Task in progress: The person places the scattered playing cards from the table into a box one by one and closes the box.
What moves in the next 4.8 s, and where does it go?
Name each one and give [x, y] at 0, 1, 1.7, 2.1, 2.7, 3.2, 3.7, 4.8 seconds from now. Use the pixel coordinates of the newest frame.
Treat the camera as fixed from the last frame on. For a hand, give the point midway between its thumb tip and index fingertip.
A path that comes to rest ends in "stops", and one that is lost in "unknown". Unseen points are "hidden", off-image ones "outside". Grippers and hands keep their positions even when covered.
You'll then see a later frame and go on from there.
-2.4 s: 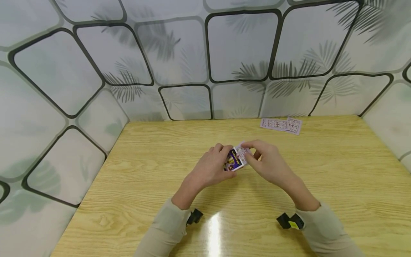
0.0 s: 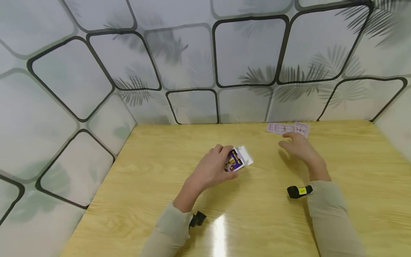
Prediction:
pink-backed playing card: [301, 129] [301, 129] [297, 149] [303, 156] [304, 158] [288, 136] [270, 139] [261, 152]
pink-backed playing card: [286, 129] [270, 148] [267, 166] stops
pink-backed playing card: [275, 128] [275, 128] [265, 149] stops
right hand: [281, 138] [275, 138] [276, 152] [298, 150] [309, 161] [296, 132] [276, 138] [267, 146]

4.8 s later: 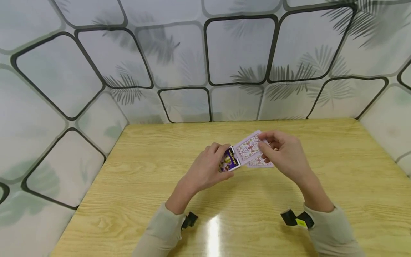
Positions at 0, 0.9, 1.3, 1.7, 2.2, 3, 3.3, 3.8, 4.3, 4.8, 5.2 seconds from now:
pink-backed playing card: [250, 147] [246, 148] [241, 152] [238, 153] hidden hidden hidden hidden hidden hidden hidden
pink-backed playing card: [259, 162] [259, 162] [259, 162] hidden hidden [259, 160] [262, 167] [265, 174] [264, 176] [264, 175] [261, 159]
right hand: [258, 142] [252, 144] [247, 151] [243, 154] [242, 153] [259, 163] [266, 169] [273, 174] [273, 175] [269, 175] [266, 157]

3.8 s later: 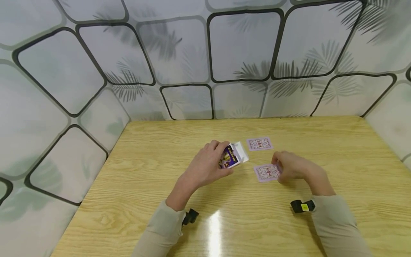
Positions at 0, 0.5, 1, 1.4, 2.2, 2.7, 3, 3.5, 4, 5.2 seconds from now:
pink-backed playing card: [268, 172] [267, 174] [267, 173] [265, 158] [264, 142] [253, 146] [251, 146] [249, 147] [250, 149] [240, 155]
right hand: [276, 172] [276, 173] [272, 174] [269, 155] [269, 134] [259, 141] [258, 143] [256, 145] [258, 146] [242, 151]

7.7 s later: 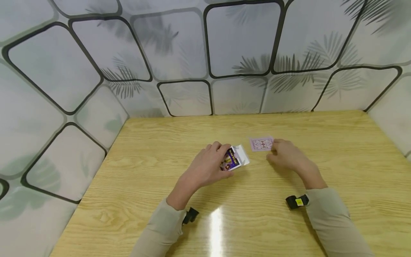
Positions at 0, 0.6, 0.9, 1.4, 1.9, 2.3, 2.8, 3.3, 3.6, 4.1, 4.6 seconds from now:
pink-backed playing card: [262, 144] [265, 158] [266, 163] [265, 169] [264, 170] [262, 153] [260, 141] [249, 146] [248, 147] [246, 148] [239, 151]
right hand: [270, 156] [275, 157] [274, 164] [272, 171] [269, 169] [268, 151] [266, 130] [257, 136] [255, 136] [254, 136] [245, 142]

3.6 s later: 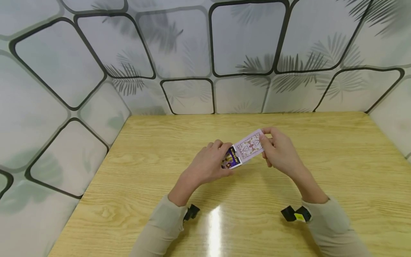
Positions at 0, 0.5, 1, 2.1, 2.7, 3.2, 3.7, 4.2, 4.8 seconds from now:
purple playing card box: [230, 158] [230, 157] [230, 157] [231, 157] [231, 149] [231, 132] [245, 141] [244, 146] [240, 147]
pink-backed playing card: [250, 146] [249, 146] [242, 150] [239, 150] hidden hidden hidden hidden hidden
left hand: [233, 159] [233, 158] [233, 158] [235, 156] [231, 147] [234, 130] [235, 127] [234, 132] [229, 133]
right hand: [257, 135] [256, 135] [247, 141] [242, 157] [236, 149] [247, 130] [259, 124] [257, 124] [252, 127]

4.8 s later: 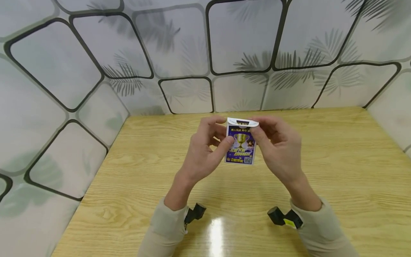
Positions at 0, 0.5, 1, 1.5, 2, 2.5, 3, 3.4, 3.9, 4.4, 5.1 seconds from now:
purple playing card box: [241, 143] [242, 145] [245, 146] [244, 151] [242, 151] [238, 145] [242, 151] [242, 154] [244, 152] [245, 148] hidden
left hand: [229, 130] [234, 131] [239, 134] [239, 135] [236, 135] [230, 131] [233, 152] [235, 155] [238, 153] [240, 149] unknown
right hand: [252, 123] [257, 123] [260, 127] [257, 134] [251, 138] [244, 146] [247, 151] [248, 155] [250, 152] [250, 149] unknown

